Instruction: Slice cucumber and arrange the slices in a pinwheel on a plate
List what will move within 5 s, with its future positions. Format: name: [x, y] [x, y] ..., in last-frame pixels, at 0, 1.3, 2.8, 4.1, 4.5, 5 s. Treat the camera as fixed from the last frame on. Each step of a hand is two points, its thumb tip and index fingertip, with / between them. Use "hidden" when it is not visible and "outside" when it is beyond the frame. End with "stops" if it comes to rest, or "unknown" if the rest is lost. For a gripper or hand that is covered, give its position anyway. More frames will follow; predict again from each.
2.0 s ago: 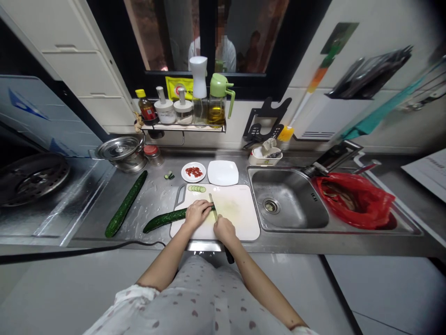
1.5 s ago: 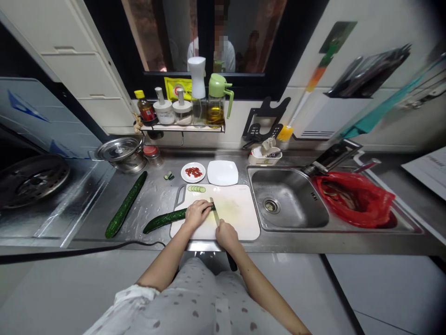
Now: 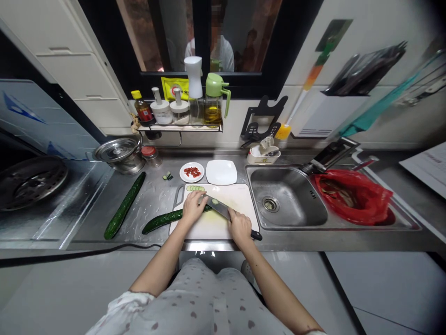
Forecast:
black-handled kitchen knife: [227, 214] [231, 215] [233, 211] [227, 212] [219, 213] [218, 214]
thin cucumber slice: [215, 201] [204, 191] stops
left hand: [206, 197]/[207, 192] [203, 191]/[202, 190] [197, 192]/[197, 191] [210, 206]/[211, 205] stops
right hand: [230, 220]/[229, 209] [236, 223]/[237, 212] [235, 213]/[235, 211] [226, 213]/[226, 215] [220, 213]/[220, 214] [219, 214]/[218, 215]

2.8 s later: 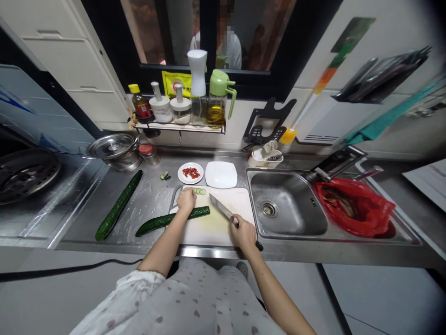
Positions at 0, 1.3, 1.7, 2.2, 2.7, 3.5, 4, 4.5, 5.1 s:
black-handled kitchen knife: [231, 217] [224, 218] [216, 218] [215, 219] [216, 228] [216, 231] [214, 225] stops
left hand: [194, 195]/[194, 194] [207, 211]/[209, 209] stops
right hand: [233, 220]/[233, 217] [224, 219]/[224, 221] [217, 219]/[217, 220] [216, 220]/[215, 221] [218, 230]/[217, 229] [219, 233]/[217, 231] [216, 229]/[215, 227] stops

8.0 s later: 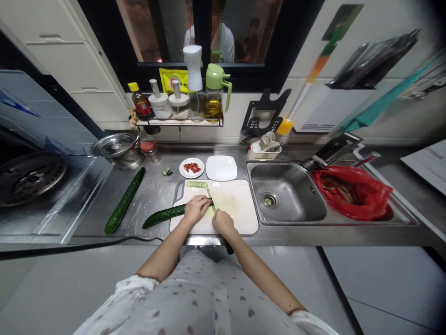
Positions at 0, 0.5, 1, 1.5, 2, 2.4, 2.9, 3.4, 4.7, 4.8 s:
black-handled kitchen knife: [215, 213] [218, 218] [226, 214] [229, 211] [231, 212] [234, 213] [236, 214] [236, 213] [233, 213] [232, 212]
thin cucumber slice: hidden hidden hidden hidden [215, 199] [206, 188] stops
left hand: [209, 203]/[211, 202] [209, 203]/[211, 202] [207, 200]/[208, 198] [215, 199]/[214, 193] [214, 197]/[215, 197] [205, 187]/[205, 187] [204, 182]/[205, 185] [205, 182]/[205, 184] [209, 201]/[208, 199] [210, 203]/[209, 199]
right hand: [217, 216]/[216, 215] [220, 218]/[218, 217] [227, 217]/[226, 216] [228, 218]/[229, 207] [232, 219]/[233, 207] [238, 221]/[240, 212] [239, 221]/[240, 213] [240, 221]/[241, 213] [234, 214]/[234, 212] [233, 213]/[233, 211]

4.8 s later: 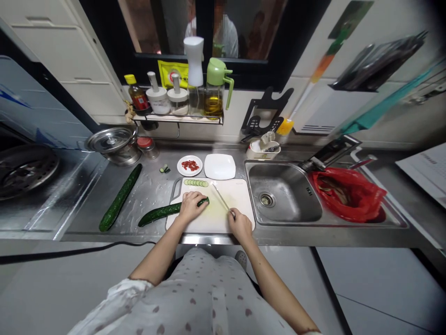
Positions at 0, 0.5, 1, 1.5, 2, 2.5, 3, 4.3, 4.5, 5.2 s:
black-handled kitchen knife: [229, 211] [225, 213] [221, 215] [215, 212] [215, 211] [214, 211] [214, 213] [214, 211] [215, 215] [213, 211]
right hand: [230, 213]/[230, 211] [225, 215]/[226, 215] [222, 216]/[222, 216] [217, 213]/[216, 211] [216, 213]/[215, 211] [216, 213]/[215, 212] [216, 217]/[215, 216] [215, 214]/[214, 213] [216, 218]/[215, 217] [214, 216]/[213, 213]

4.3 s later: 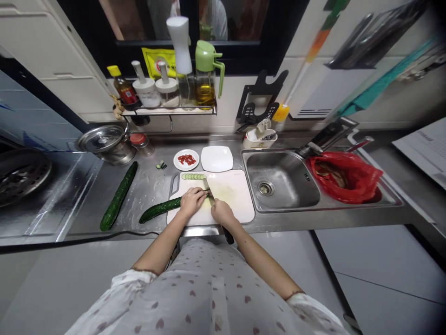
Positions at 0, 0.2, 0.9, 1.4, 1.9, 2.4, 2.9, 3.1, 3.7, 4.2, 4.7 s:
black-handled kitchen knife: [213, 203] [215, 206] [213, 203] [213, 203] [212, 205] [212, 205] [211, 203] [212, 204] [212, 205] [214, 212] [219, 213]
right hand: [215, 206]/[214, 205] [216, 210]/[215, 209] [214, 207]/[213, 205] [214, 207]/[213, 206] [215, 208]/[213, 207] [215, 209]/[213, 207] [214, 207]/[212, 206] [214, 208]/[213, 207] [214, 208]/[213, 207] [216, 213]/[215, 212] [221, 215]/[221, 214]

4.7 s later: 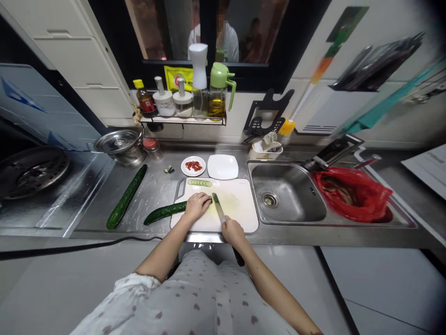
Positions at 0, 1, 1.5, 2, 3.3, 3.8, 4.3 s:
black-handled kitchen knife: [223, 221] [234, 213] [235, 214] [239, 215] [237, 210] stops
cucumber with a cut end: [177, 207] [177, 207] [177, 207] [177, 207] [179, 206] [173, 201] [149, 196]
thin cucumber slice: [216, 199] [220, 199] [214, 188] [212, 185] stops
left hand: [209, 200]/[212, 198] [220, 202]/[220, 198] [213, 187]/[213, 187] [208, 183]/[210, 180] [187, 212]/[189, 198] [179, 205]/[179, 194] [157, 196]/[153, 189]
right hand: [225, 222]/[224, 221] [234, 220]/[233, 206] [240, 224]/[239, 212] [243, 224]/[242, 213] [240, 216]/[240, 207] [239, 214]/[240, 206] [238, 212]/[239, 204]

